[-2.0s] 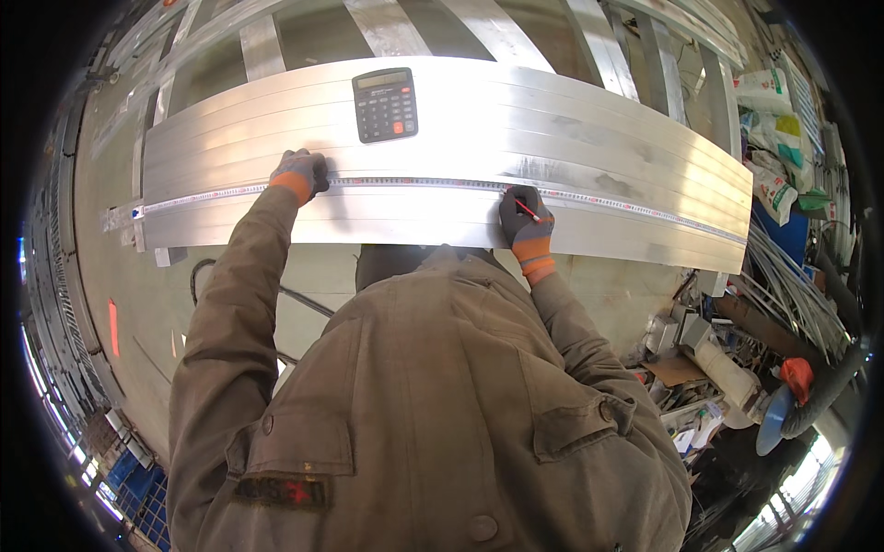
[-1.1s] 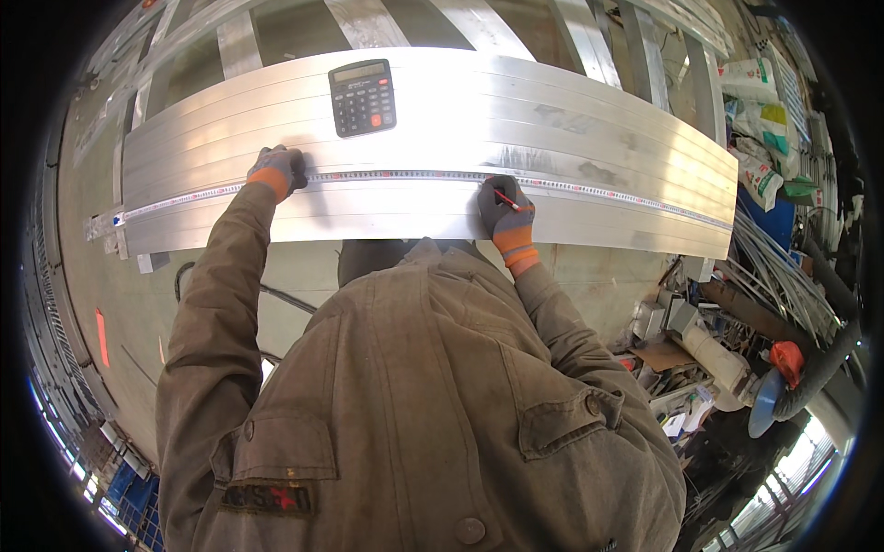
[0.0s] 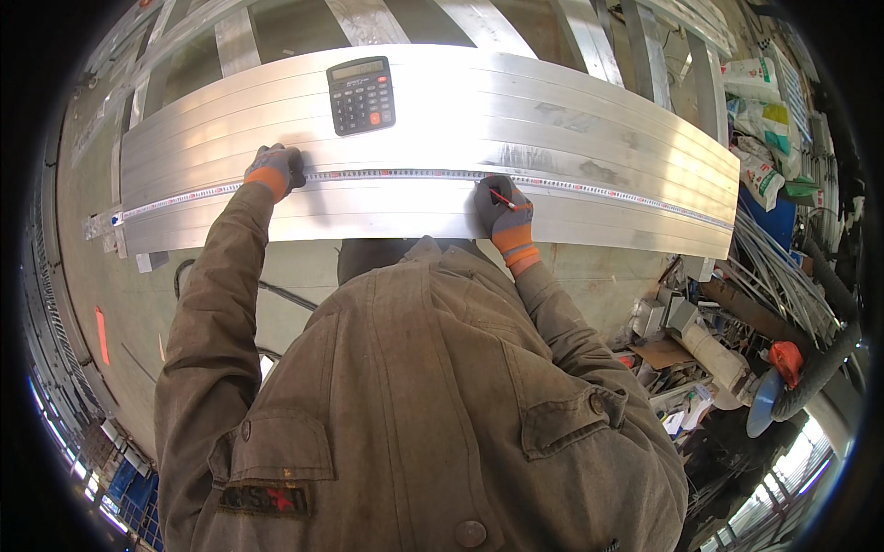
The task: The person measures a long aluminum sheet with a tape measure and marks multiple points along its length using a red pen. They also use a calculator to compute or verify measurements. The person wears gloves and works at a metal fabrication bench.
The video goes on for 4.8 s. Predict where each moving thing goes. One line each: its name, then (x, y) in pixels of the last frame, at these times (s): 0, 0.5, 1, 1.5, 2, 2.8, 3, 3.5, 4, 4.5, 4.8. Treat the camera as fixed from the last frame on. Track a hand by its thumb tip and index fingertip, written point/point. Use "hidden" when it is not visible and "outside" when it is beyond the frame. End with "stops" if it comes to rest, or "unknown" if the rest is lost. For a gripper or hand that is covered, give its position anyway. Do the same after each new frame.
red pen: (501, 199) (501, 199) (505, 198) (505, 197) (505, 197) (478, 177) (419, 145) (460, 189) (475, 209) (467, 198) (468, 199)
right hand: (483, 187)/(484, 185) (484, 187)/(485, 185) (485, 185)/(485, 183) (484, 184)/(486, 183) (482, 184)/(485, 181) (463, 163)/(458, 150) (412, 143)/(402, 119) (439, 171)/(438, 154) (463, 198)/(467, 194) (448, 186)/(451, 185) (448, 187)/(453, 186)

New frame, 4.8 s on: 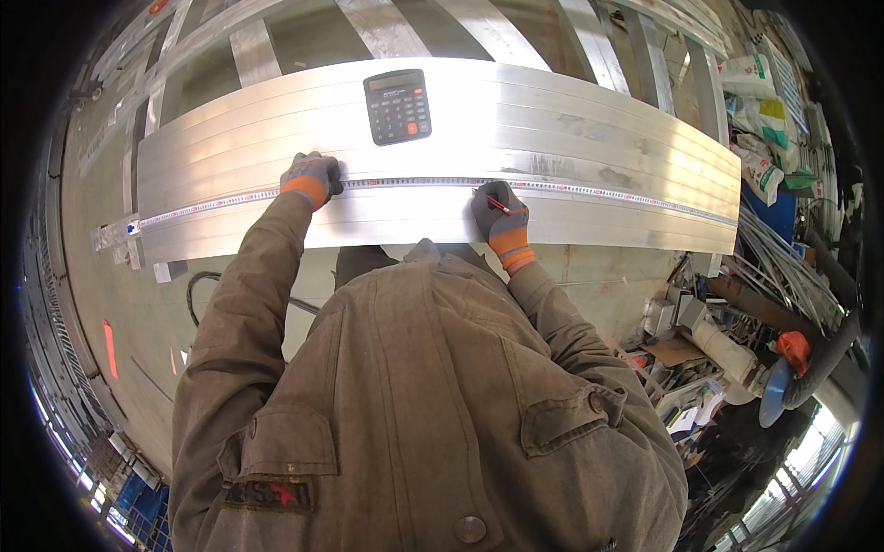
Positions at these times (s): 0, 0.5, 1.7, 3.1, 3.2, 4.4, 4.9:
red pen: (499, 206) (498, 206) (500, 204) (449, 164) (444, 161) (471, 213) (461, 206)
right hand: (479, 194)/(484, 193) (481, 193)/(484, 192) (481, 192)/(484, 192) (448, 160)/(441, 142) (441, 155)/(435, 136) (453, 201)/(457, 199) (442, 195)/(446, 194)

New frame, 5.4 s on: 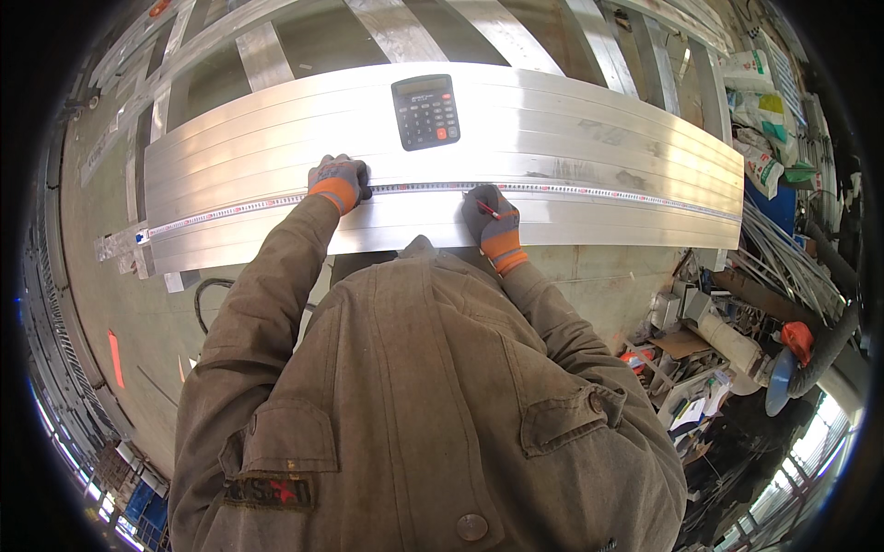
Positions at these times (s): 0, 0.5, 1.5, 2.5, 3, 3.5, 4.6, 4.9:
red pen: (488, 210) (488, 211) (486, 209) (496, 208) (467, 152) (455, 228) (458, 217) (458, 212)
left hand: (364, 194)/(363, 183) (368, 192)/(360, 183) (368, 193)/(360, 183) (368, 193)/(361, 184) (346, 196)/(340, 183) (301, 204)/(295, 188) stops
right hand: (468, 200)/(473, 198) (469, 200)/(472, 198) (467, 199)/(470, 197) (472, 193)/(473, 188) (465, 150)/(459, 132) (443, 220)/(447, 209) (437, 202)/(442, 199) (435, 198)/(439, 197)

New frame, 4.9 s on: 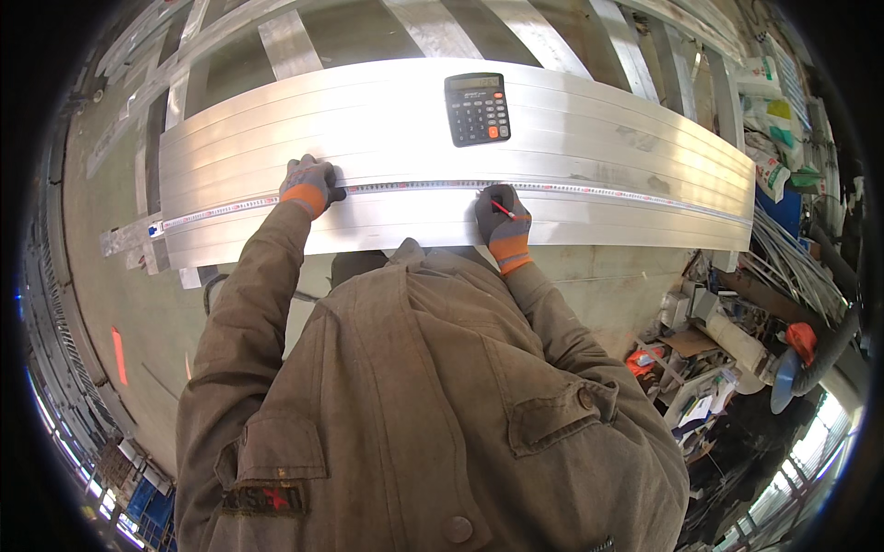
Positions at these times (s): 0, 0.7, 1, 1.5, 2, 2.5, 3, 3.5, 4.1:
red pen: (503, 210) (499, 207) (498, 205) (500, 202) (523, 177) (512, 185) (468, 214) (471, 216) (462, 210)
right hand: (481, 195)/(484, 194) (479, 195)/(482, 195) (479, 195)/(482, 195) (480, 193)/(482, 195) (513, 161)/(512, 149) (495, 173)/(494, 155) (454, 203)/(457, 195) (450, 202)/(454, 200) (442, 200)/(445, 197)

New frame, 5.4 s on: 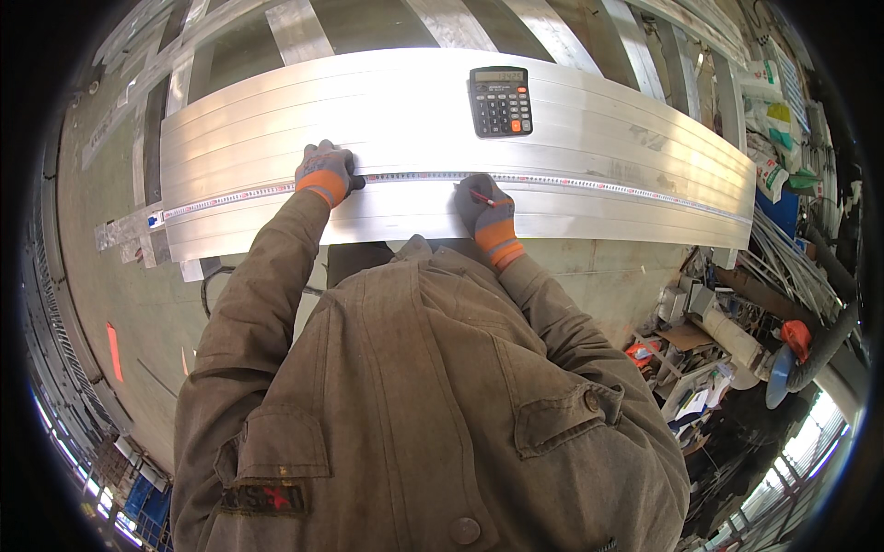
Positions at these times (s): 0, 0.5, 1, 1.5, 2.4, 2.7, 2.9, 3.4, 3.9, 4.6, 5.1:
red pen: (482, 197) (495, 198) (530, 147) (523, 118) (337, 112) (335, 156) (414, 204) (458, 199) stops
black calculator: (500, 102) (500, 102) (500, 102) (499, 100) (313, 105) (303, 109) stops
left hand: (359, 183)/(347, 172) (360, 184)/(346, 172) (359, 184)/(346, 174) (358, 184)/(344, 175) (287, 194)/(280, 177) (293, 194)/(282, 175) (291, 192)/(281, 174) (290, 191)/(278, 182) stops
right hand: (461, 189)/(465, 187) (478, 182)/(472, 177) (530, 142)/(530, 124) (480, 124)/(532, 103) (292, 136)/(355, 96) (322, 157)/(348, 124) (396, 183)/(400, 167) (439, 184)/(442, 183) (430, 186)/(432, 186) stops

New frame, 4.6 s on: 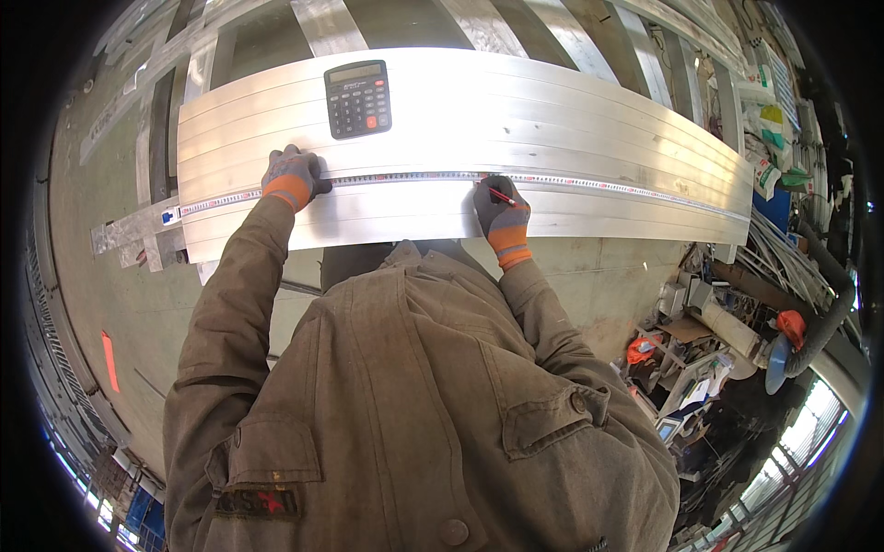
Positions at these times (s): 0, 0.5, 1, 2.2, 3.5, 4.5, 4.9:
red pen: (503, 197) (503, 195) (513, 194) (474, 210) (467, 200) stops
right hand: (481, 185)/(484, 186) (482, 185)/(485, 186) (489, 179)/(490, 176) (456, 196)/(460, 189) (447, 188)/(451, 187) stops

